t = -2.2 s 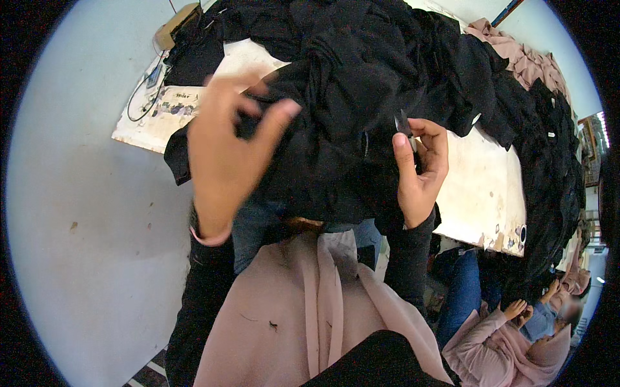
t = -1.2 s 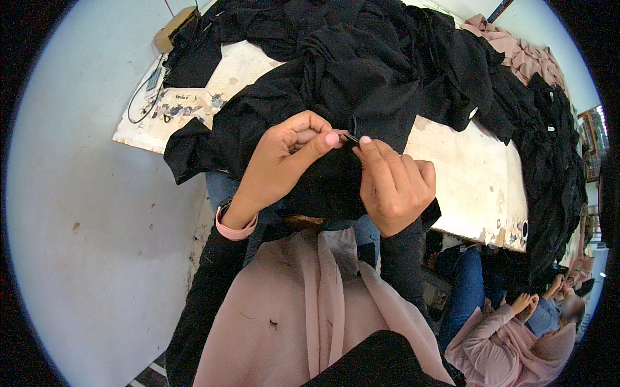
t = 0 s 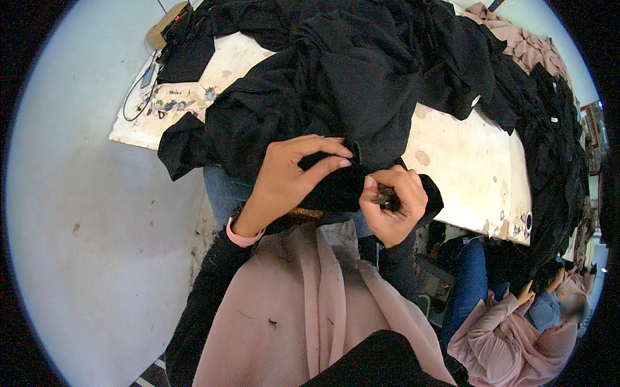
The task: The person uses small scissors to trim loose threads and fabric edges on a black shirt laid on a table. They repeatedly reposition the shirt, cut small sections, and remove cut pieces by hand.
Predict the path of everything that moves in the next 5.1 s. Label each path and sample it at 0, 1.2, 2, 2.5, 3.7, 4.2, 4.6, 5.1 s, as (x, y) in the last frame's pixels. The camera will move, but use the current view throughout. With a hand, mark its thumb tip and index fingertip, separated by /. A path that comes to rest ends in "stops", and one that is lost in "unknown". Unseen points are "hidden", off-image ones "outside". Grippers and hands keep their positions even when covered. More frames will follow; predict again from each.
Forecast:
small black thread scissors: (387, 197) (379, 135) (377, 137) (386, 138) (267, 265) (391, 157) hidden hidden
black shirt: (320, 116) (314, 95) (311, 96) (312, 97) (317, 144) (300, 158) (373, 169) (376, 93)
left hand: (340, 163)/(342, 150) (334, 124)/(342, 117) (334, 126)/(340, 118) (336, 136)/(343, 129) (313, 164)/(318, 144) (248, 195)/(263, 137) (273, 239)/(282, 205) unknown
right hand: (364, 184)/(371, 181) (370, 144)/(385, 118) (373, 144)/(380, 119) (379, 141)/(392, 121) (255, 289)/(232, 274) (390, 163)/(373, 130) unknown

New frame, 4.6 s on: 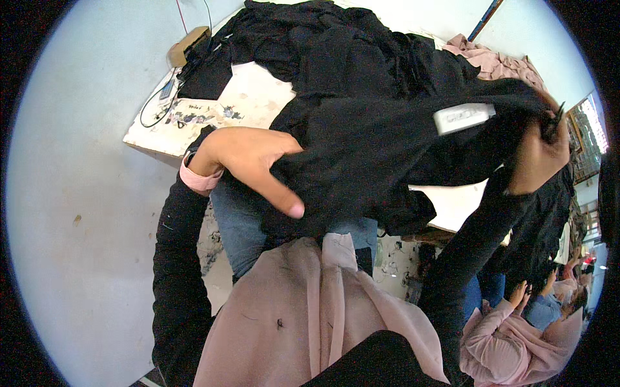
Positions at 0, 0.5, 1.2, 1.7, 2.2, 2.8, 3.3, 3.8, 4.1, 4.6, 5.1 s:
small black thread scissors: (552, 124) (582, 103) (396, 164) (394, 170) (394, 172) hidden hidden (412, 194) (346, 175) (493, 216) hidden
black shirt: (373, 155) (372, 101) (350, 132) (357, 134) (346, 137) (365, 180) (323, 69) (289, 78) (302, 123) (375, 139) (353, 89)
left hand: (294, 216)/(299, 195) outside (329, 166)/(304, 109) (345, 150)/(336, 139) (247, 92)/(252, 92) (351, 128)/(347, 124) (238, 54)/(252, 37) (161, 153)/(152, 134) (342, 263)/(368, 234) (304, 94)/(317, 78) outside
right hand: (529, 107)/(536, 86) (570, 100)/(543, 58) (378, 160)/(391, 144) (381, 167)/(393, 152) (381, 168)/(393, 151) (413, 287)/(400, 273) (401, 328)/(402, 326) (408, 184)/(408, 179) (321, 181)/(317, 159) (469, 207)/(471, 193) (520, 153)/(527, 129)

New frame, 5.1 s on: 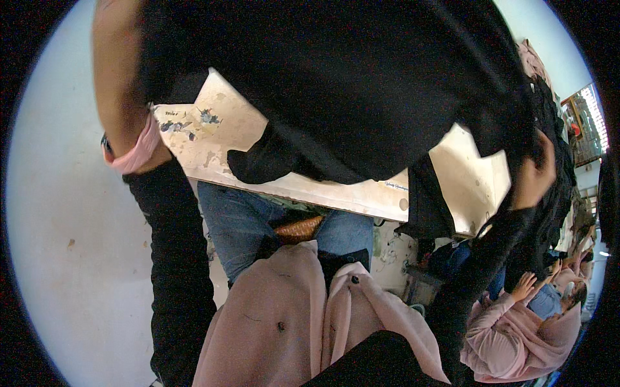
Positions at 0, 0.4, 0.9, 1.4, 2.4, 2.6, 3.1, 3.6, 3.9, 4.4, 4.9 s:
small black thread scissors: hidden hidden hidden (466, 36) (467, 211) (467, 221) (367, 193) (350, 190) (320, 165) (320, 157) (306, 171)
black shirt: (339, 82) (294, 166) (479, 242) (380, 118) (370, 114) (355, 117) (350, 121) (357, 122) (367, 114) stops
left hand: outside (202, 210)/(198, 144) (352, 290)/(391, 284) (274, 109)/(275, 117) (331, 180)/(321, 164) (253, 140)/(220, 126) (258, 157)/(239, 153) (275, 159)/(252, 145) (289, 179)/(264, 155) (285, 173)/(287, 141) (288, 190)/(273, 138)
right hand: (528, 152)/(536, 125) (352, 166)/(352, 140) (545, 201)/(563, 189) (440, 33)/(441, 15) (448, 198)/(449, 191) (446, 210)/(447, 204) (350, 199)/(351, 176) (327, 198)/(331, 174) (291, 162)/(289, 153) (305, 158)/(324, 149) (288, 180)/(303, 153)

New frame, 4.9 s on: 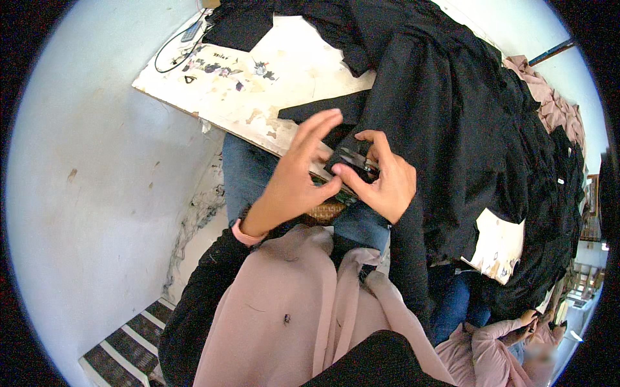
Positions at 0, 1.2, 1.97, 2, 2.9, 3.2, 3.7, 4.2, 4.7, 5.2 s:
small black thread scissors: (360, 164) (372, 169) (366, 171) (367, 171) (386, 168) (402, 186) (514, 88) (474, 128) (424, 185) (447, 194)
left hand: (336, 177)/(340, 119) (324, 154)/(325, 130) (339, 165)/(328, 162) (339, 165)/(328, 162) (319, 135)/(302, 132) (319, 124)/(328, 99) (380, 158)/(415, 140) (362, 159)/(392, 113) (355, 162)/(384, 121) (369, 183)/(393, 138)
right hand: (339, 167)/(360, 143) (338, 162)/(340, 141) (354, 173)/(366, 167) (355, 173)/(366, 167) (355, 166)/(390, 149) (398, 188)/(404, 172) (496, 69)/(511, 72) (452, 113)/(467, 106) (395, 174)/(402, 173) (418, 163)/(424, 156)

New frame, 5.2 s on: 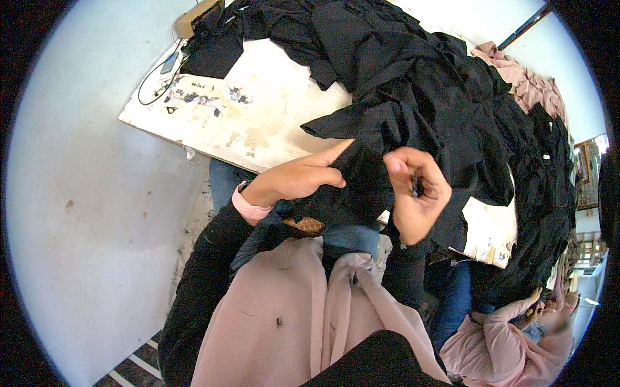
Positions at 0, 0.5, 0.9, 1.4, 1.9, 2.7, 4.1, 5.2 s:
small black thread scissors: (417, 185) (387, 175) (384, 174) (402, 173) (401, 172) (403, 170) (463, 194) (432, 223)
black shirt: (412, 131) (411, 131) (411, 133) (410, 131) (412, 131) (413, 132) (386, 143) (362, 155)
left hand: (343, 187)/(363, 143) (350, 202)/(366, 150) (349, 205)/(360, 155) (352, 192)/(380, 150) (349, 193)/(383, 168) (345, 193)/(376, 167) (240, 97)/(251, 77) (370, 241)/(391, 231)
right hand: (384, 160)/(388, 153) (372, 175)/(388, 167) (372, 176)/(387, 168) (385, 177)/(403, 167) (389, 179)/(403, 164) (391, 177)/(405, 162) (449, 185)/(466, 181) (417, 208)/(417, 210)

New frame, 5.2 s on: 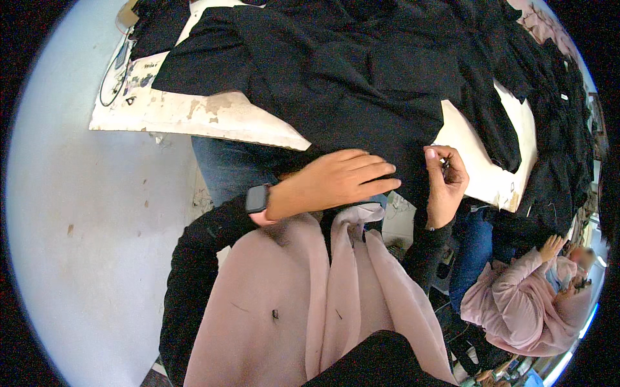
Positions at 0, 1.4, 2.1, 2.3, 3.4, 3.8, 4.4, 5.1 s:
small black thread scissors: (447, 169) (418, 144) (396, 128) (396, 126) (373, 129) (346, 147) (398, 163) (406, 142)
black shirt: (349, 92) (362, 59) (356, 57) (356, 59) (334, 65) (329, 67) (329, 63) (339, 62)
left hand: (372, 195)/(396, 183) (369, 99)/(357, 81) (365, 103)/(360, 87) (366, 100)/(360, 84) (326, 137)/(313, 108) (321, 139)/(308, 104) (326, 148)/(355, 136) (371, 138)/(374, 128)
right hand: (426, 151)/(426, 153) (403, 139)/(418, 128) (394, 136)/(407, 118) (394, 133)/(406, 114) (359, 130)/(371, 119) (342, 150)/(350, 142) (369, 148)/(374, 144) (396, 146)/(409, 135)

